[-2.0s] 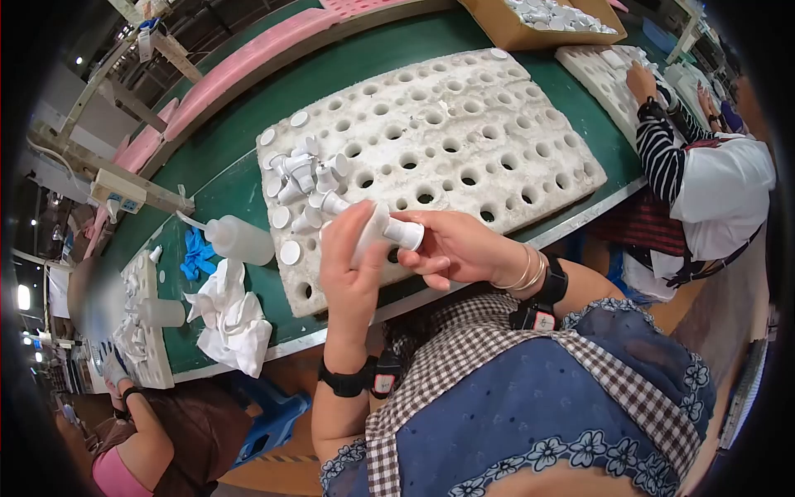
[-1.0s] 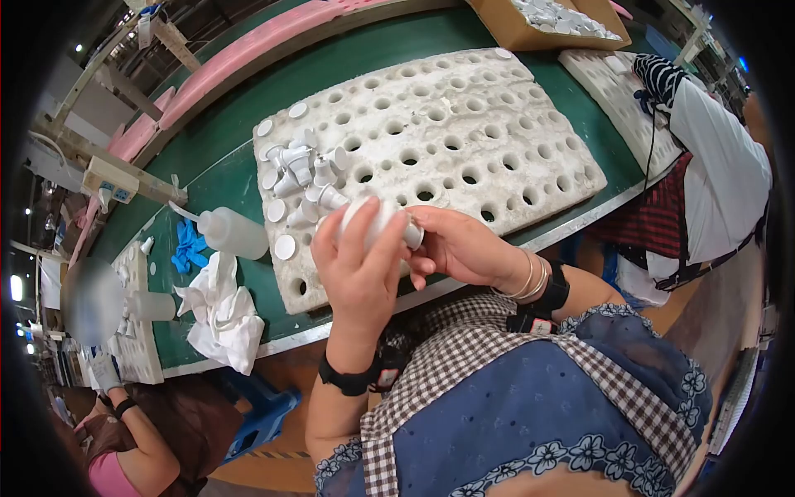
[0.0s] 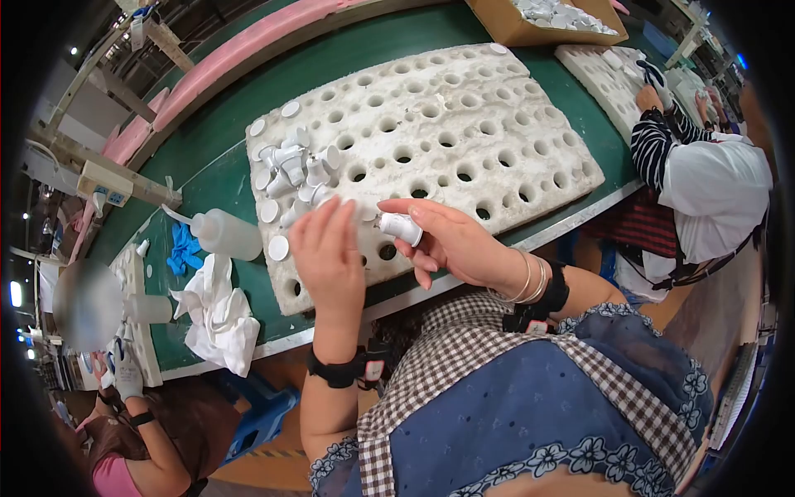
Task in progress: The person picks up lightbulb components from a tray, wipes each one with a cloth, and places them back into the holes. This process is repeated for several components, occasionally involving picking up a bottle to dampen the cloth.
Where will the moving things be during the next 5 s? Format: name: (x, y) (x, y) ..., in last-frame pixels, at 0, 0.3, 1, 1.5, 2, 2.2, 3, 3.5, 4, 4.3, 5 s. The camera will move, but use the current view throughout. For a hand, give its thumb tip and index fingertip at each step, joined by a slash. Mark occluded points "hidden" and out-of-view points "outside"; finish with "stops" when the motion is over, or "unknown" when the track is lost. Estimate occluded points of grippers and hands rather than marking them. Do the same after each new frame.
small white wiping pad: (356, 211) (349, 212) (359, 210) (359, 210) (359, 210) (359, 210) (368, 225) (351, 244) (351, 238) (336, 243) (349, 220)
crumpled white cloth: (219, 313) (219, 313) (206, 308) (282, 253) (203, 295) (208, 313) stops
white lightbulb component: (400, 227) (404, 229) (373, 239) (302, 305) (413, 106) hidden hidden hidden hidden hidden hidden
white lightbulb component: (325, 162) (325, 162) (325, 162) (325, 162) (325, 162) (325, 162) (325, 162) (366, 159) (420, 157) (434, 179) (386, 235)
left hand: (356, 229)/(357, 205) (364, 227)/(363, 202) (227, 300)/(214, 301) (295, 292)/(286, 282) (208, 299)/(177, 295) (395, 268)/(378, 232) (366, 250)/(357, 214) (353, 269)/(333, 234) (350, 269)/(330, 234) (331, 269)/(311, 233) (365, 248)/(362, 220)
right hand: (413, 205)/(382, 207) (413, 204)/(381, 212) (383, 211)/(350, 223) (300, 287)/(298, 300) (427, 91)/(406, 99) (526, 4)/(518, 5) (376, 122)/(363, 116) (329, 177)/(314, 164) (410, 185)/(396, 162) (424, 208)/(420, 174) (394, 247)/(379, 231)

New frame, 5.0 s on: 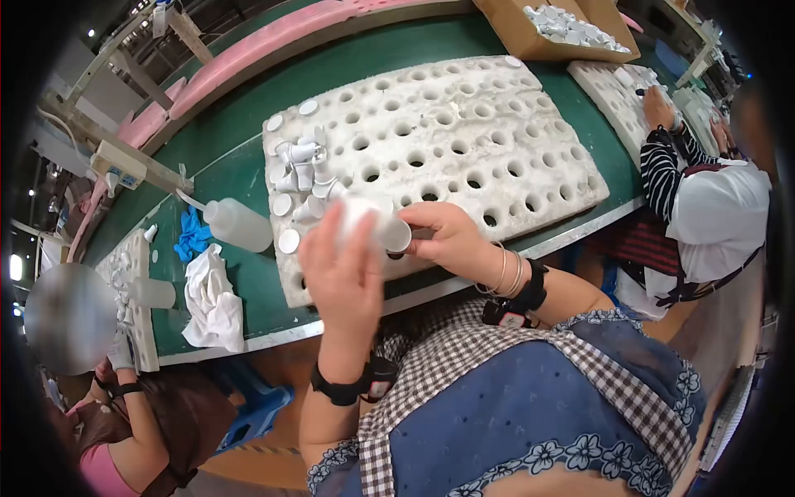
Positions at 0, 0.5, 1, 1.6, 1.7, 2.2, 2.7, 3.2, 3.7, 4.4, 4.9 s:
small white wiping pad: (361, 217) (383, 231) (382, 224) (351, 231) (343, 231) (393, 208) (392, 226) (372, 210) (369, 205) (390, 217) (365, 205)
white lightbulb component: (395, 235) (415, 231) (416, 217) (434, 193) (431, 193) (420, 212) (413, 221) (410, 219) (416, 217) (414, 223) (406, 222)
left hand: (376, 244)/(376, 217) (386, 250)/(390, 224) (384, 250)/(375, 218) (337, 245)/(331, 209) (326, 243)/(325, 208) (391, 229)/(397, 195) (395, 229)/(396, 202) (378, 223)/(375, 202) (373, 221)/(370, 196) (383, 229)/(384, 209) (379, 224)/(383, 204)
right hand: (403, 246)/(390, 229) (399, 248)/(385, 228) (401, 229)/(387, 206) (434, 192)/(415, 181) (425, 203)/(414, 187) (415, 225)/(414, 207) (414, 236)/(408, 213) (413, 235)/(406, 204) (427, 199)/(409, 219) (412, 240)/(399, 202) (414, 240)/(401, 200)

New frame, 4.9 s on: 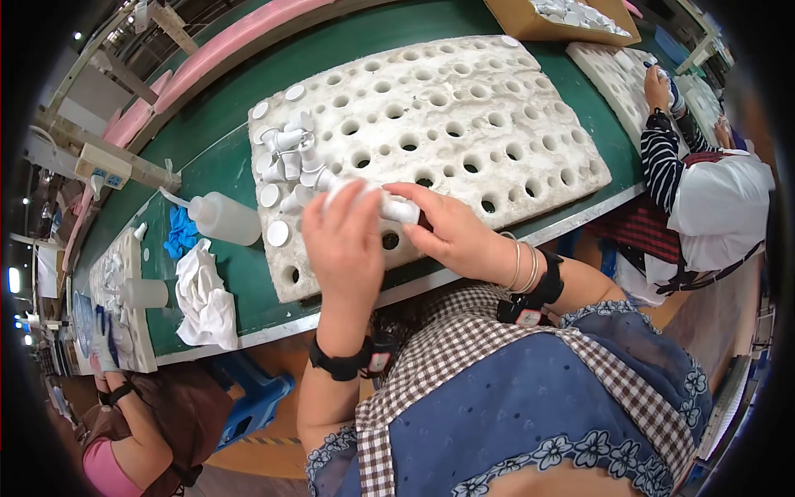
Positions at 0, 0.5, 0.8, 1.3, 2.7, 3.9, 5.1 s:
small white wiping pad: (355, 194) (354, 194) (365, 205) (350, 197) (361, 192) (363, 220) (378, 219)
white lightbulb component: (311, 159) (311, 159) (311, 159) (311, 159) (311, 159) (311, 159) (405, 209)
left hand: (370, 214)/(373, 193) (363, 214)/(367, 192) (376, 225)/(379, 203) (361, 216)/(362, 194) (367, 211)/(366, 187) (373, 239)/(370, 218) (393, 244)/(386, 215)
right hand: (408, 230)/(393, 187) (408, 230)/(391, 191) (404, 228)/(388, 195) (406, 222)/(387, 194) (425, 191)/(389, 193) (440, 56)/(429, 56) (402, 243)/(395, 225)

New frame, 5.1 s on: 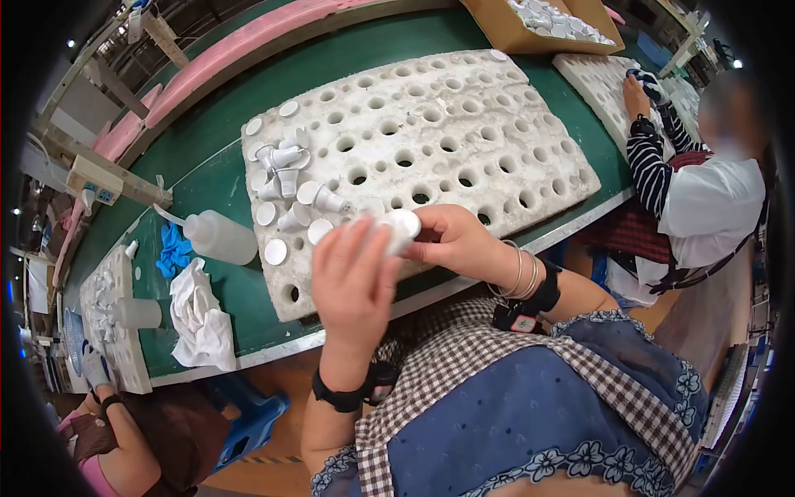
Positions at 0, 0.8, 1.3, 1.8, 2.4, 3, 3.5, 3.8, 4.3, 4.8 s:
small white wiping pad: (380, 236) (377, 227) (369, 227) (377, 243) (360, 227) (392, 235) (389, 230) (358, 223) (360, 220) (369, 217)
white lightbulb component: (404, 225) (408, 248) (405, 243) (410, 205) (405, 232) (415, 231) (417, 229) (407, 231) (412, 225) (410, 221)
left hand: (395, 260)/(388, 232) (396, 245)/(395, 226) (376, 246)/(370, 226) (384, 255)/(374, 230) (365, 239)/(361, 221) (391, 245)/(385, 225) (386, 240)/(385, 219) (349, 223)/(358, 210) (371, 228)/(364, 203) (362, 223)/(360, 209)
right hand: (403, 259)/(394, 241) (411, 258)/(400, 239) (408, 258)/(394, 233) (411, 211)/(395, 201) (407, 247)/(393, 218) (413, 248)/(401, 188) (414, 253)/(403, 186) (413, 247)/(400, 192) (427, 213)/(398, 190) (416, 239)/(398, 204)

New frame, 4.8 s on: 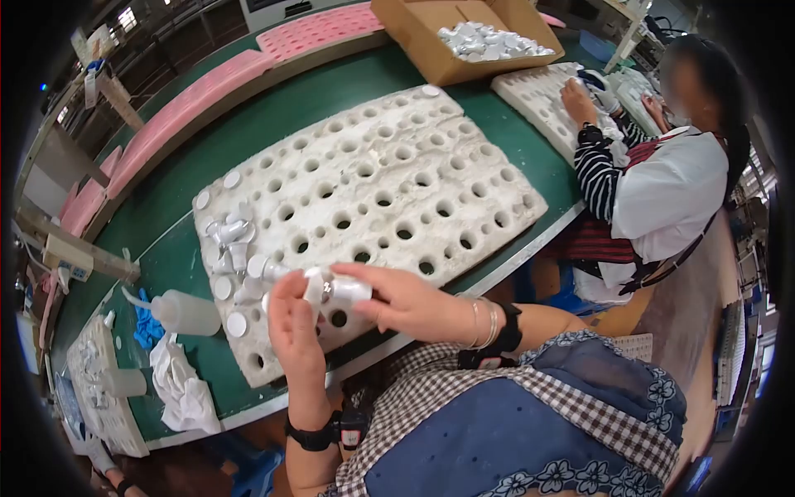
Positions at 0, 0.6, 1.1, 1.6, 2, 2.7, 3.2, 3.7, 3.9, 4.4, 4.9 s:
small white wiping pad: (311, 291) (330, 295) (323, 299) (300, 284) (324, 286) (292, 318) (312, 305) (303, 304) (292, 298) (301, 294) (311, 333)
translucent squeeze bottle: (186, 313) (186, 313) (186, 313) (186, 313) (186, 313) (186, 313) (185, 314) (201, 388) (293, 397) (318, 393) (192, 354)
white lightbulb component: (349, 290) (369, 299) (355, 303) (356, 296) (431, 73) hidden hidden hidden hidden hidden hidden
left hand: (304, 298)/(302, 283) (346, 308)/(340, 285) (338, 304)/(325, 285) (317, 297)/(310, 279) (339, 311)/(336, 293) (264, 336)/(258, 311) (208, 329)/(160, 318) (221, 403)/(198, 366) (305, 429)/(278, 374) (326, 416)/(301, 365) (210, 364)/(176, 349)
right hand: (356, 308)/(336, 273) (364, 283)/(347, 306) (358, 305)/(338, 275) (362, 278)/(328, 284) (437, 70)/(421, 82) (301, 339)/(292, 325) (319, 323)/(308, 305) (310, 316)/(304, 303) (303, 312)/(292, 294) (312, 313)/(301, 291) (326, 341)/(314, 322)

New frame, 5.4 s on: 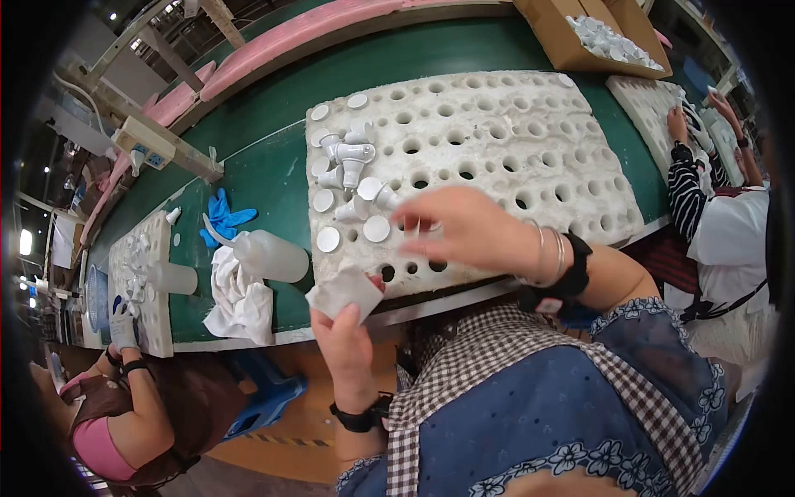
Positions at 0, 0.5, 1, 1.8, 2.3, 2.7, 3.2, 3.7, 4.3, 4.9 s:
small white wiping pad: (344, 293) (341, 289) (426, 218) (428, 216) (464, 218) (442, 228) (461, 217) (449, 213) (462, 220) (448, 229)
white lightbulb component: (389, 199) (419, 192) (463, 235) (470, 231) (496, 202) (500, 198) (484, 222) (485, 229) (489, 226) (481, 236)
left hand: (356, 305)/(341, 270) (317, 287)/(325, 259) (445, 240)/(441, 214) (429, 230)/(422, 206) (476, 239)/(463, 204) (451, 234)/(442, 207) (468, 237)/(469, 213) (456, 234)/(459, 212) (459, 232)/(461, 210) (463, 239)/(453, 207)
right hand: (405, 249)/(399, 216) (424, 211)/(411, 189) (468, 248)/(458, 225) (471, 247)/(461, 229) (494, 219)/(480, 190) (497, 204)/(484, 188) (478, 237)/(472, 187) (484, 245)/(473, 199) (485, 240)/(475, 187) (488, 212)/(453, 222)

